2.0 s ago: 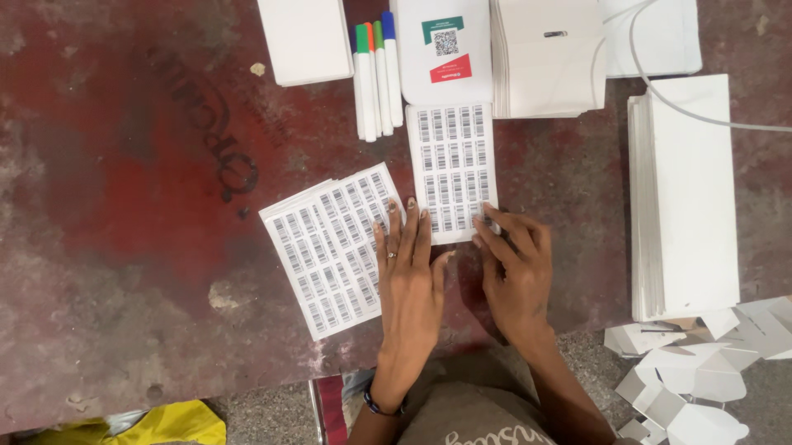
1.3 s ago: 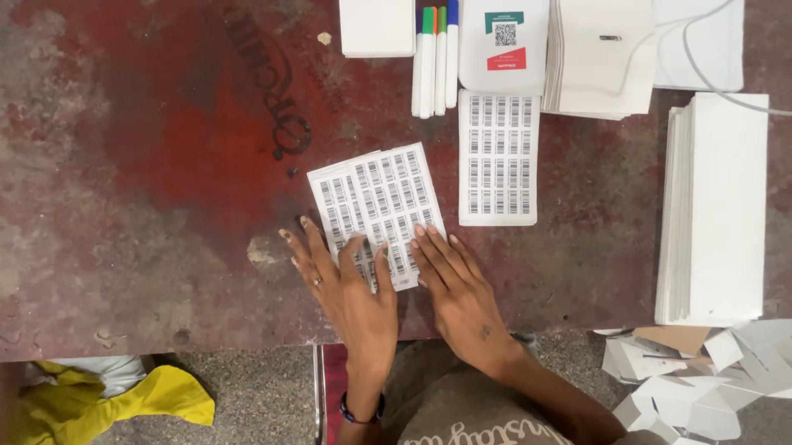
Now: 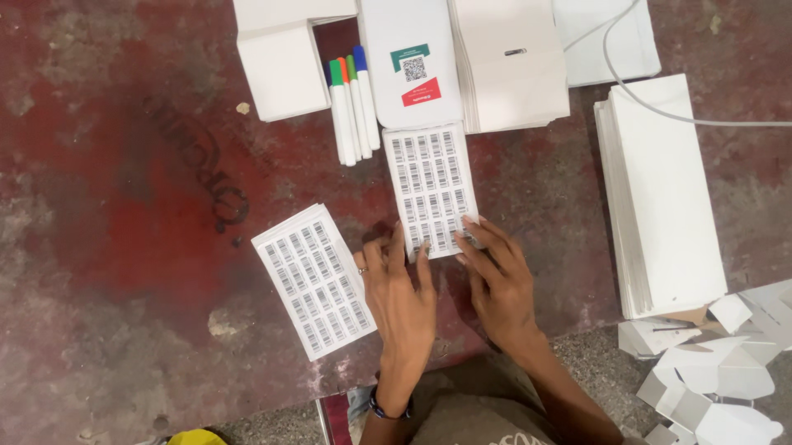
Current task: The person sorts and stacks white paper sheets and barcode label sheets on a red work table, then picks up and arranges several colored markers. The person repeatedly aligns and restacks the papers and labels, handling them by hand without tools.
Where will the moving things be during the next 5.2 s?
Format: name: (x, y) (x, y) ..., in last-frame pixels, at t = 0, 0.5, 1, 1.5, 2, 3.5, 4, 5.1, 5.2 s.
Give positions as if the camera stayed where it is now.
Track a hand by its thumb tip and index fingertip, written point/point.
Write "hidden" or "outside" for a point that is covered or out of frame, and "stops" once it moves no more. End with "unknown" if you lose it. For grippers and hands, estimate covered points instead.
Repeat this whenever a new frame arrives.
barcode label sheet: (314, 283) (314, 283) (314, 274) (308, 276) (315, 286) (432, 193) (426, 192) stops
left hand: (420, 251)/(401, 223) (406, 260)/(375, 231) (310, 313)/(275, 313) (318, 311)/(267, 295) (309, 328)/(291, 310) (442, 299)/(410, 242) (429, 296)/(397, 247) (280, 326)/(237, 305) (287, 321)/(252, 303)
right hand: (470, 261)/(458, 235) (462, 261)/(455, 236) (382, 332)/(368, 303) (374, 341)/(354, 306) (371, 346)/(357, 308) (466, 258)/(470, 226) (459, 258)/(463, 226) (357, 340)/(318, 313) (359, 340)/(318, 313)

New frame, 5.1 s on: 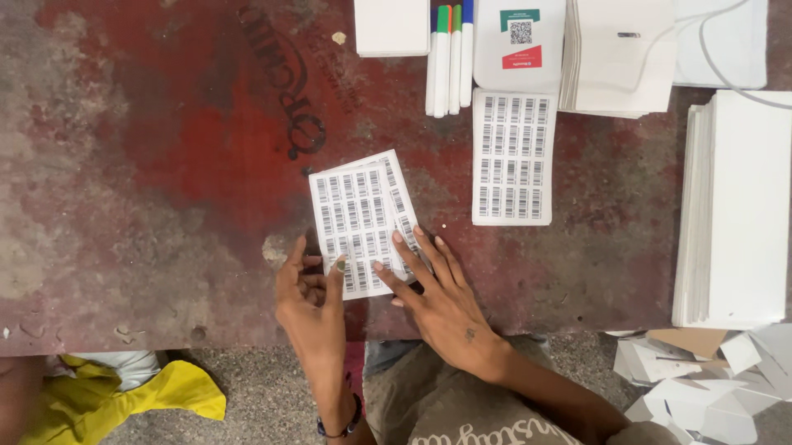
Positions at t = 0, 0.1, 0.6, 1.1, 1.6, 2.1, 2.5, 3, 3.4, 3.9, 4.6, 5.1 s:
barcode label sheet: (355, 231) (353, 231) (430, 213) (525, 167) (514, 177) (518, 164) (516, 161) (516, 161) (516, 161) (516, 161) (516, 161) hidden
barcode label sheet: hidden hidden (383, 229) (383, 229) (383, 229) (383, 229) (354, 229) (343, 230) (350, 229) (350, 232) (439, 264) (536, 162)
left hand: (334, 268)/(296, 239) (340, 265)/(309, 241) (413, 265)/(400, 236) (487, 234)/(489, 182) (483, 239)/(481, 191) (420, 258)/(411, 229) (329, 268)/(315, 255) (337, 267)/(314, 256) (340, 264)/(292, 240) (334, 259)/(311, 255) (363, 295)/(362, 286) (485, 261)/(480, 213)
right hand: (404, 299)/(374, 263) (405, 299)/(374, 263) (460, 284)/(458, 258) (541, 244)/(545, 219) (520, 251)/(522, 213) (515, 239)/(510, 205) (398, 303)/(390, 256) (396, 298)/(382, 256) (393, 296)/(384, 253) (391, 296)/(384, 253) (436, 287)/(443, 251) (555, 226)/(554, 204)

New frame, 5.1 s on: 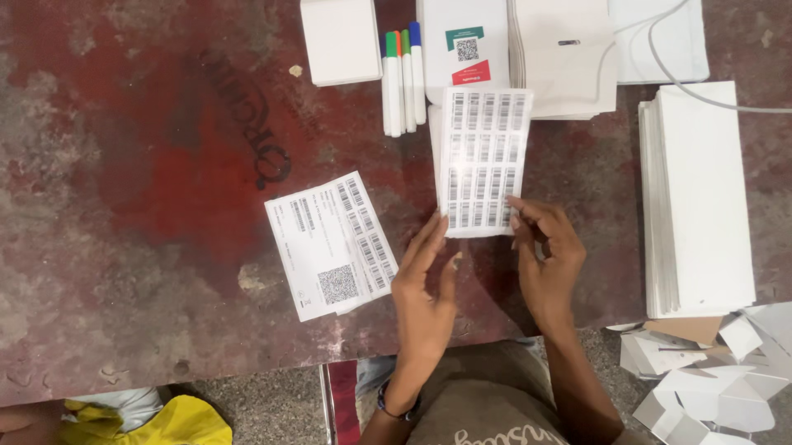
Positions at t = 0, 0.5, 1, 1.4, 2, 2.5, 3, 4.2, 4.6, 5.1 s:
barcode sheet with QR code on the back: (317, 252) (317, 252) (317, 252) (316, 245) (318, 244) (317, 246) (317, 247) (482, 178) (466, 167) (475, 166)
left hand: (452, 262)/(442, 216) (462, 254)/(446, 216) (304, 285)/(271, 262) (304, 281)/(273, 257) (297, 288)/(270, 262) (307, 278)/(282, 250) (298, 237)/(267, 184) (444, 251)/(460, 229) (432, 252)/(454, 211) (426, 251)/(447, 208)
right hand: (517, 222)/(512, 200) (500, 222)/(506, 193) (394, 303)/(381, 268) (382, 305)/(370, 268) (384, 302)/(370, 267) (386, 303)/(369, 268) (383, 303)/(364, 268) (542, 247)/(547, 210) (512, 234)/(515, 206) (492, 244)/(493, 216)

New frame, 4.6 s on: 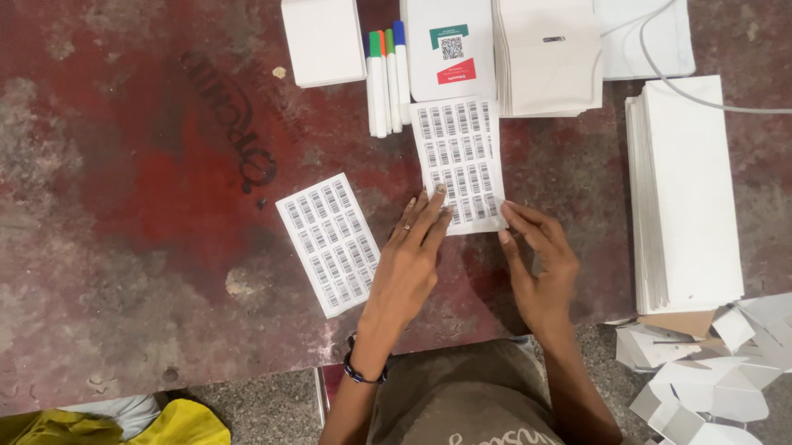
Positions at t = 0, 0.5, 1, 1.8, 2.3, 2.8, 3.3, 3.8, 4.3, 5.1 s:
barcode sheet with QR code on the back: (332, 245) (332, 245) (324, 240) (322, 238) (428, 272) (475, 167) (552, 136) (488, 157) hidden hidden
left hand: (424, 252)/(445, 211) (418, 251)/(439, 208) (294, 237)/(263, 208) (316, 229)/(289, 218) (396, 291)/(418, 284) (421, 219)/(433, 179) (435, 220)/(430, 175) (433, 218)/(425, 174) (436, 215)/(417, 171) (483, 224)/(430, 162)
right hand: (503, 233)/(506, 206) (483, 244)/(484, 216) (400, 317)/(382, 287) (396, 321)/(382, 287) (489, 276)/(481, 269) (511, 226)/(519, 206) (531, 219)/(535, 209) (459, 245)/(443, 226) (485, 217)/(510, 173) (479, 247)/(495, 193)

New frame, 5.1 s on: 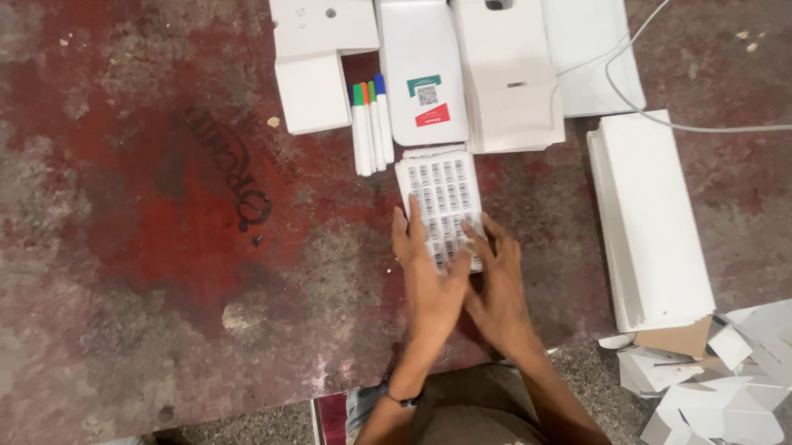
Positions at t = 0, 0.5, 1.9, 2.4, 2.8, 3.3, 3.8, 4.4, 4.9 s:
stack of barcode label sheets: (441, 210) (444, 206) (445, 198) (470, 228) (449, 253) (455, 262) (459, 259) (459, 242) outside
left hand: (461, 251)/(407, 200) (450, 237)/(402, 192) (443, 225)/(417, 186) (453, 261)/(433, 216) (403, 256)/(402, 223) (413, 255)/(407, 227) (405, 253)/(415, 250) (437, 250)/(411, 228) (645, 378)/(678, 340)
right hand: (462, 273)/(470, 222) (468, 253)/(477, 214) (472, 248)/(479, 205) (475, 250)/(483, 215) (491, 269)/(489, 249) (469, 281)/(478, 233) (510, 241)/(500, 247) (476, 235)/(472, 223) outside

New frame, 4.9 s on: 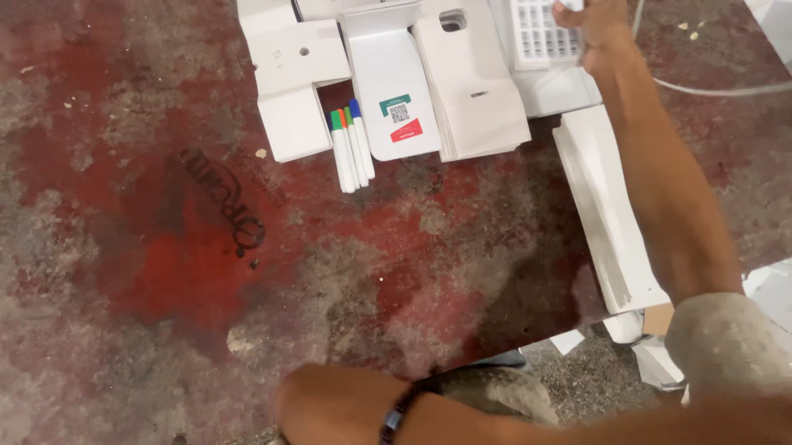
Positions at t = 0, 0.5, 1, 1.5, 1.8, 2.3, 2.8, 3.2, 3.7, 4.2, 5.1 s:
stack of barcode label sheets: (547, 25) (521, 40) (528, 46) (536, 39) (568, 20) (446, 199) (433, 214) (435, 219) (446, 222) (446, 236) (464, 271)
stack of large white paper sheets: (551, 68) (551, 68) (551, 68) (565, 66) (600, 48) (503, 167) (463, 185) (467, 195) (467, 187) (487, 206) (506, 246)
left hand: (581, 341)/(599, 302) (558, 287)/(575, 236) (519, 202)/(529, 144) (450, 140)/(454, 94) (427, 161)/(424, 112) (415, 226)/(361, 139) (414, 230)/(412, 215) (416, 233)/(411, 215) (410, 220)/(388, 186) (445, 247)/(440, 235) (441, 262)/(440, 249)
right hand: (551, 9)/outside (530, 34)/(543, 20) (537, 60)/(562, 44) (542, 52)/(555, 36) (568, 20)/outside (468, 191)/(449, 154) (467, 189)/(459, 176) (470, 197)/(464, 190) (476, 222)/(480, 185) (469, 249)/(482, 225) (475, 253)/(481, 237)

